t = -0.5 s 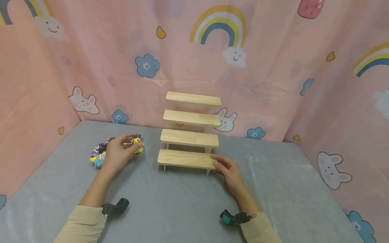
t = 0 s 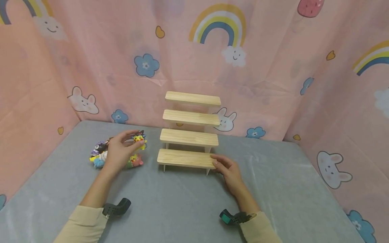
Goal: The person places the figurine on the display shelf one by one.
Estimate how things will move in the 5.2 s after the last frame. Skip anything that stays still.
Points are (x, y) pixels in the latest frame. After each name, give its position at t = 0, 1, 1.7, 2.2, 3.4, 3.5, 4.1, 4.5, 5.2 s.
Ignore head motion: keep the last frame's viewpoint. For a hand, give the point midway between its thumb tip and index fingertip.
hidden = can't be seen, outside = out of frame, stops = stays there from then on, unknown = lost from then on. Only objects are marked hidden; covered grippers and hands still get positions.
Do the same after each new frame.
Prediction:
yellow figurine with dark eared hood: (139, 140) (164, 148) (185, 151) (199, 153) (205, 155) stops
left hand: (149, 135) (173, 146) (196, 150) (209, 153) (215, 157) (214, 156) (213, 155) (203, 146) (167, 137)

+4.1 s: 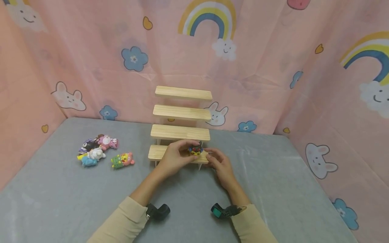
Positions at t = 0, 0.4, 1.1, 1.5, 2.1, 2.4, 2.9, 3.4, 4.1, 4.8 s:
green figurine with coral pink hood: (123, 161) (123, 161) (123, 161) (123, 161) (123, 161) (123, 158) (124, 159) (141, 146) (170, 149) (172, 147)
left hand: (204, 150) (194, 141) (157, 134) (146, 141) (139, 155) (140, 155) (139, 159) (153, 148) (178, 151) (180, 149)

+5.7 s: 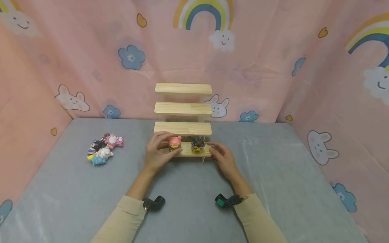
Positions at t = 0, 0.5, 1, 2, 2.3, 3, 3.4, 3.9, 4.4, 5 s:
pink figurine with white face: (114, 141) (114, 141) (114, 141) (114, 141) (114, 141) (115, 143) (117, 142) (118, 142) (116, 138) (125, 131)
left hand: (183, 142) (171, 136) (120, 132) (120, 132) (121, 134) (124, 137) (125, 137) (128, 137) (129, 134) (138, 127)

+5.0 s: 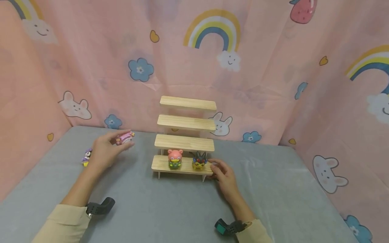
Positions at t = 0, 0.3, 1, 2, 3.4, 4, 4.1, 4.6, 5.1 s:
pink figurine with white face: (125, 138) (133, 133) (165, 125) (198, 132) (200, 137) stops
left hand: (138, 137) (147, 132) (177, 126) (210, 133) (207, 137) (180, 136) (174, 139) (140, 150) (115, 158)

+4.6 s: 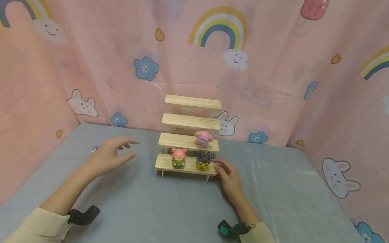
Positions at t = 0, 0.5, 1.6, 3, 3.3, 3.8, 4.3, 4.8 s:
yellow and blue figurine with white hood: (102, 163) (102, 163) (106, 163) (105, 172) (103, 170) (104, 169) (105, 169) (105, 164)
left hand: (145, 149) (120, 156) (114, 159) (115, 171) (113, 170) (116, 165) (117, 167) (117, 161)

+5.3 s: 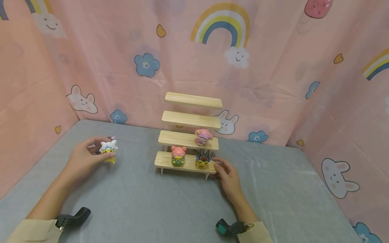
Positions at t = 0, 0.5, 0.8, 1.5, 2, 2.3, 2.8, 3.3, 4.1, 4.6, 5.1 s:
yellow and blue figurine with white hood: (109, 150) (120, 137) (131, 131) (159, 121) (178, 129) (181, 133) stops
left hand: (120, 148) (130, 136) (141, 130) (169, 122) (188, 128) (192, 134) (191, 133) (191, 132) (185, 126) (152, 115) (126, 120)

